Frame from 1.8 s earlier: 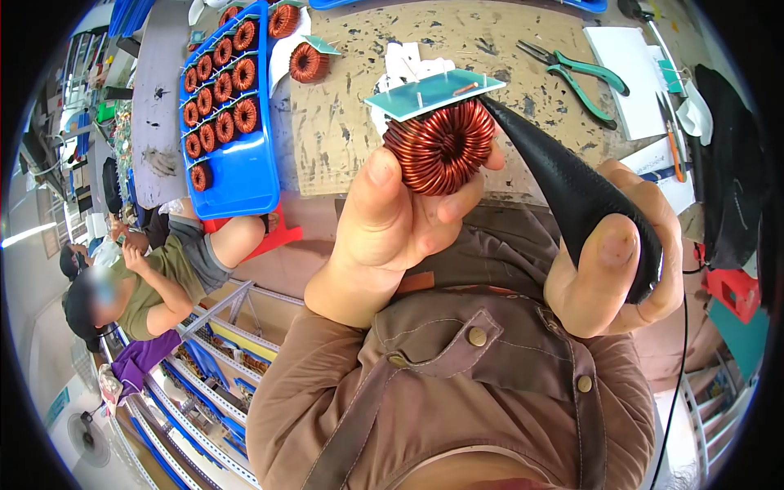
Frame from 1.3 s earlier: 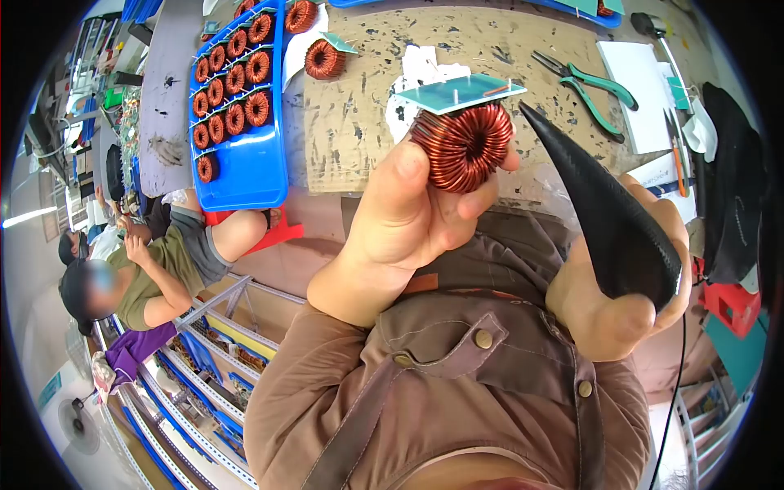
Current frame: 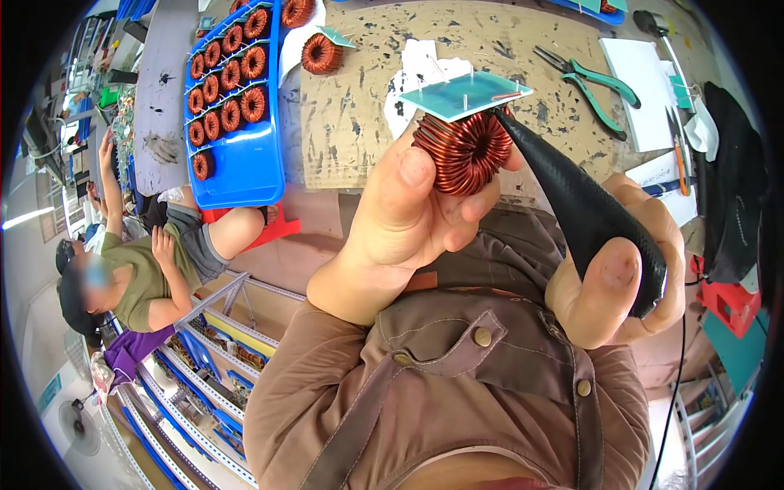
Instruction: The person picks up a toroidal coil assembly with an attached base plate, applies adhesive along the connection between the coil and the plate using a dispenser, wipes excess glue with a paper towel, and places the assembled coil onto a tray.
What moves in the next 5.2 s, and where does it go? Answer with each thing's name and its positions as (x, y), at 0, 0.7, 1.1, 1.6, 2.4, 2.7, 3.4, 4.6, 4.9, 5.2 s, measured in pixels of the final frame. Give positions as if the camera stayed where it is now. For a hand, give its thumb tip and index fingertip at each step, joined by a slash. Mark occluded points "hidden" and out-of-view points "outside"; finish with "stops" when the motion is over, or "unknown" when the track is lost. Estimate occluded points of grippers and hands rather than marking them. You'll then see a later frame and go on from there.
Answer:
copper toroidal coil with green base plate: (463, 141) (260, 140) (260, 144) (275, 150) (364, 96) (366, 92) (321, 108) (213, 163) stops
black cone-shaped glue bag: (590, 214) (558, 137) (522, 105) (535, 107) stops
glue-stained white paper towel: (419, 69) (419, 69) (419, 69) (419, 69) (411, 80) (421, 80) (441, 82) (416, 61) stops
left hand: (404, 145)/(494, 107) (243, 171)/(263, 118) (271, 158)/(235, 132) (283, 163)/(251, 133) (347, 122)/(334, 74) (346, 118)/(335, 68) (312, 131)/(288, 87) (220, 163)/(199, 172) (225, 162)/(202, 172) (236, 155)/(207, 152)
right hand: (622, 259)/(617, 234) (567, 125)/(555, 148) (505, 74)/(523, 34) (402, 28)/(418, 22) (408, 75)/(403, 68) (415, 74)/(406, 64) (427, 56)/(434, 46) (581, 112)/(595, 116) (553, 131)/(584, 128) (541, 137)/(577, 129)

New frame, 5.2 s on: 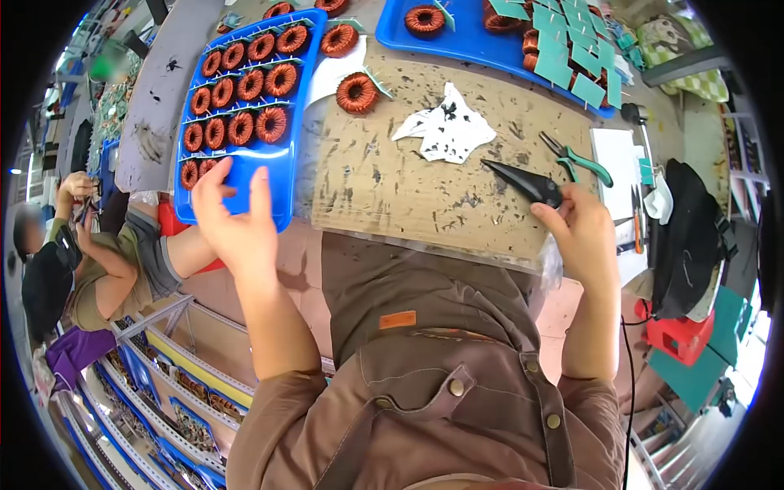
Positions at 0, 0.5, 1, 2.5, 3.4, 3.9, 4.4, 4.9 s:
copper toroidal coil with green base plate: hidden hidden hidden (514, 18) (502, 230) (503, 234) (487, 231) (486, 232)
black cone-shaped glue bag: (529, 185) (568, 186) (551, 180) (692, 271) (655, 289) (607, 338) (576, 306) (576, 298)
left hand: (260, 174)/(230, 162) (540, 298)/(544, 244) (519, 275)/(515, 264) (504, 27)/(487, 9) (472, 219)/(509, 189) (465, 217)/(506, 195) (478, 239)/(467, 194) (477, 242)/(459, 196)
right hand: (540, 211)/(566, 206) (583, 233)/(578, 214) (556, 227)/(538, 230) (699, 307)/(696, 273) (631, 393)/(627, 291) (583, 435)/(643, 347) (582, 367)/(599, 335) (582, 357)/(595, 328)

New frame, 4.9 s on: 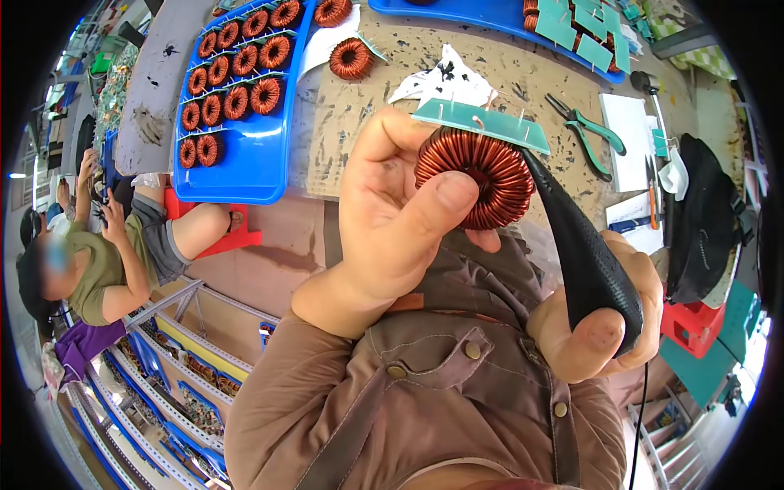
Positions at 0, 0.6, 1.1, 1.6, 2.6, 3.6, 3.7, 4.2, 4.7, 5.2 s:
copper toroidal coil with green base plate: (477, 171) (478, 171) (490, 174) (479, 173) (488, 173) (487, 172) (488, 172) (482, 149) (507, 167) (514, 173)
black cone-shaped glue bag: (590, 260) (590, 260) (591, 259) (594, 263) (596, 257) (596, 249) (594, 250) (681, 220) (613, 266) (602, 261)
left hand: (465, 182)/(444, 133) (467, 180)/(450, 129) (462, 178)/(448, 125) (444, 156)/(463, 112) (435, 146)/(485, 134) (442, 155)/(500, 145) (442, 152)/(502, 142) (487, 191)/(488, 112) (452, 174)/(519, 140) (474, 183)/(527, 148)
right hand: (600, 328)/(614, 297) (591, 325)/(616, 294) (588, 325)/(615, 289) (585, 320)/(606, 295) (607, 321)/(604, 285) (616, 306)/(604, 267) (614, 308)/(603, 269) (688, 301)/(657, 202) (637, 333)/(623, 288) (620, 336)/(607, 265)

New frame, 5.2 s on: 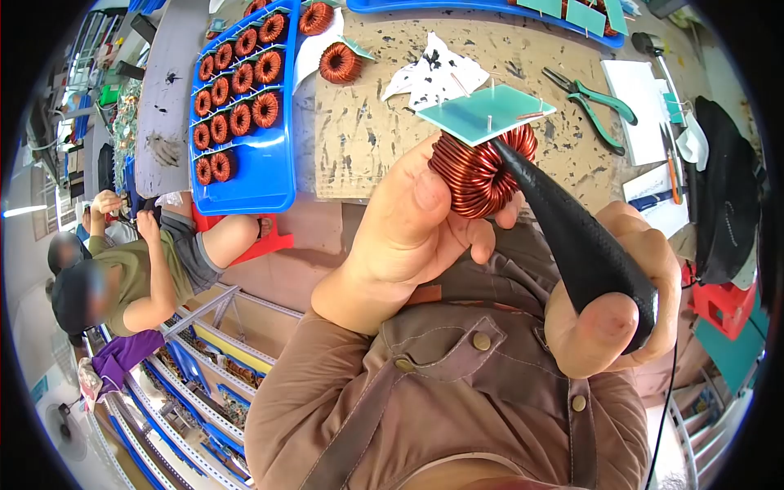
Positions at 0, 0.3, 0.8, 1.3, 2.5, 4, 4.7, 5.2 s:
black cone-shaped glue bag: (589, 249) (590, 249) (592, 249) (597, 248) (608, 238) (596, 240) (600, 236) (615, 249)
left hand: (421, 179)/(506, 129) (425, 182)/(506, 124) (427, 188)/(498, 127) (428, 199)/(483, 117) (421, 189)/(501, 131) (433, 194)/(488, 126) (431, 197)/(485, 120) (437, 198)/(489, 124)
right hand: (604, 342)/(602, 252) (616, 338)/(607, 251) (619, 322)/(609, 248) (633, 312)/(613, 252) (648, 279)/(620, 240) (635, 304)/(612, 253) (631, 295)/(616, 255) (675, 338)/(630, 261)

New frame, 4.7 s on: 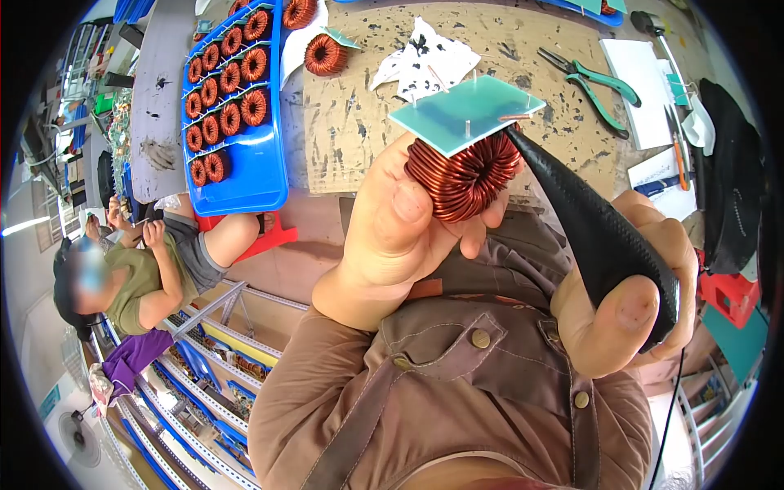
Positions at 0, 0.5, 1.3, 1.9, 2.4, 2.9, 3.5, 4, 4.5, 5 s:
copper toroidal coil with green base plate: (463, 159) (468, 161) (479, 146) (482, 150) (480, 150) (477, 151) (474, 153) (473, 154) (474, 150) (456, 140)
black cone-shaped glue bag: (603, 235) (620, 249) (617, 263) (603, 247) (602, 239) (604, 234) (611, 236) (610, 236) (615, 246) (717, 214)
left hand: (401, 198)/(473, 106) (409, 200)/(477, 110) (414, 150)/(469, 124) (430, 144)/(489, 143) (427, 141)/(486, 146) (409, 137)/(485, 150) (398, 137)/(481, 148) (402, 136)/(487, 157) (414, 139)/(486, 143) (491, 210)/(443, 90)
right hand: (635, 309)/(620, 255) (682, 354)/(637, 262) (650, 351)/(632, 276) (642, 320)/(623, 255) (642, 308)/(621, 253) (644, 291)/(622, 251) (653, 293)/(625, 263) (650, 290)/(626, 258) (672, 305)/(634, 266) (723, 298)/(681, 247)

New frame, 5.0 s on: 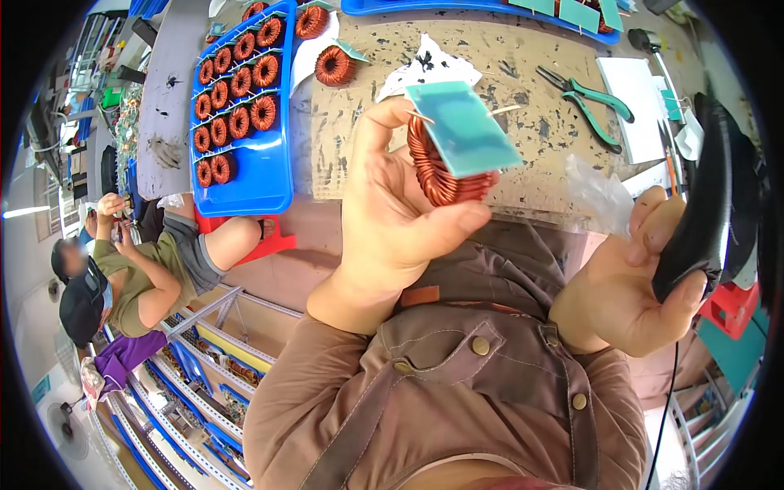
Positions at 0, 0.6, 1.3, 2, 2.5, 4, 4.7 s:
copper toroidal coil with green base plate: (456, 149) (469, 157) stops
black cone-shaped glue bag: (698, 214) (578, 237) (575, 231) (582, 230) (581, 228) (587, 229) (580, 231)
left hand: (485, 211)/(446, 105) (414, 168)/(494, 134) (432, 190)/(497, 143) (435, 188)/(487, 130) (435, 185)/(493, 131) (434, 175)/(488, 126) (436, 184)/(484, 127)
right hand: (707, 292)/(663, 247) (602, 310)/(598, 261) (604, 284)/(595, 246) (620, 270)/(603, 247) (619, 267)/(604, 247) (625, 262)/(606, 241) (612, 277)/(599, 253)

